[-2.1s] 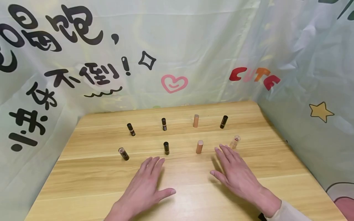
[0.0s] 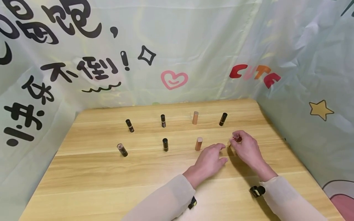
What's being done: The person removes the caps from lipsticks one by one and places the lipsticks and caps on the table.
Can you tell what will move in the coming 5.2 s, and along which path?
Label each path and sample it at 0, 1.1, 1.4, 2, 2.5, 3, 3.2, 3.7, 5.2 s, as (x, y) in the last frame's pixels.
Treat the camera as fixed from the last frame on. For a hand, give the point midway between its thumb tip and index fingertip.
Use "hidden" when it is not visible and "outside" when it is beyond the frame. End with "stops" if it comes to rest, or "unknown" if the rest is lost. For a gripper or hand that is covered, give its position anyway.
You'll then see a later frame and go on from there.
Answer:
red lipstick in clear gold base: (231, 142) (227, 146) (224, 146) (224, 145) (223, 146) (223, 147) (222, 147) (226, 146) (226, 138)
clear lipstick cap: (235, 136) (232, 139) (229, 139) (227, 140) (227, 141) (227, 141) (227, 141) (234, 135) (242, 139)
left hand: (230, 153) (229, 145) (228, 145) (229, 146) (228, 147) (229, 147) (230, 147) (231, 147) (229, 141)
right hand: (236, 137) (234, 139) (231, 139) (228, 141) (227, 142) (228, 143) (229, 142) (233, 137) (245, 139)

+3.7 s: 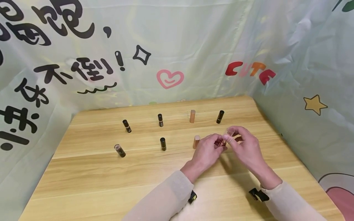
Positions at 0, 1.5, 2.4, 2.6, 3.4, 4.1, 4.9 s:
red lipstick in clear gold base: (223, 144) (223, 136) (226, 136) stops
clear lipstick cap: (230, 132) (239, 136) stops
left hand: (228, 144) (227, 139) (228, 140) (226, 138) (220, 150) (194, 143) (195, 145)
right hand: (230, 135) (242, 136) (243, 134) (244, 134) (248, 129) (216, 133) (199, 140)

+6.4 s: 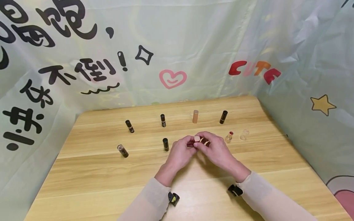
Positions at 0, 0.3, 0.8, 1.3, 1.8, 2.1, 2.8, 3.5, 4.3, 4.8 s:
pink lipstick cap: (197, 139) (198, 139) (198, 139) (199, 139) (198, 138) (208, 128) (212, 136) (211, 139) stops
right hand: (198, 141) (198, 143) (198, 143) (199, 143) (199, 142) (207, 131) (213, 138) (215, 140) stops

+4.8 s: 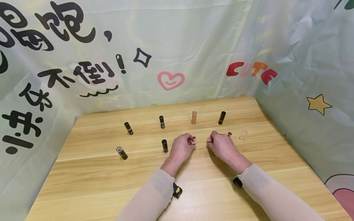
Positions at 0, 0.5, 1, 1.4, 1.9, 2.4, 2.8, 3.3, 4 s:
left hand: (199, 144) (198, 143) (193, 144) (194, 146) (192, 146) (177, 141) (165, 141) (166, 147) (169, 149)
right hand: (213, 142) (213, 142) (213, 142) (213, 137) (209, 137) (200, 138) (190, 139) (174, 145) (166, 146)

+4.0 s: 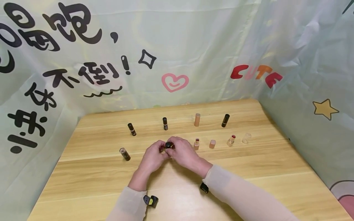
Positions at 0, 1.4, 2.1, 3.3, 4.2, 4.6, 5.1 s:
red lipstick in black and gold base: (167, 149) (168, 145) (168, 144) (169, 144) (167, 143) (160, 144) (161, 147)
black lipstick cap: (169, 145) (171, 140) (171, 138) (173, 137) (178, 129) (179, 139) (179, 146)
left hand: (172, 151) (175, 144) (176, 143) (176, 144) (173, 145) (166, 146) (166, 150)
right hand: (169, 148) (170, 143) (171, 142) (172, 142) (175, 133) (179, 140) (181, 148)

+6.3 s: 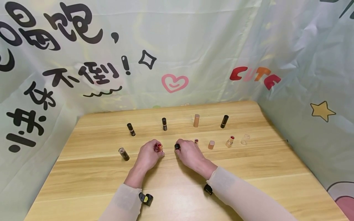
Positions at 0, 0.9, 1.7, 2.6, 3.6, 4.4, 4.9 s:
dark lipstick with translucent cap: (124, 154) (124, 154) (124, 154) (124, 154) (124, 154) (126, 151) (139, 150)
left hand: (166, 152) (165, 153) (162, 152) (133, 145) (125, 153) (130, 151) (144, 151)
right hand: (179, 149) (179, 150) (180, 149) (177, 147) (171, 150) (163, 148) (141, 150)

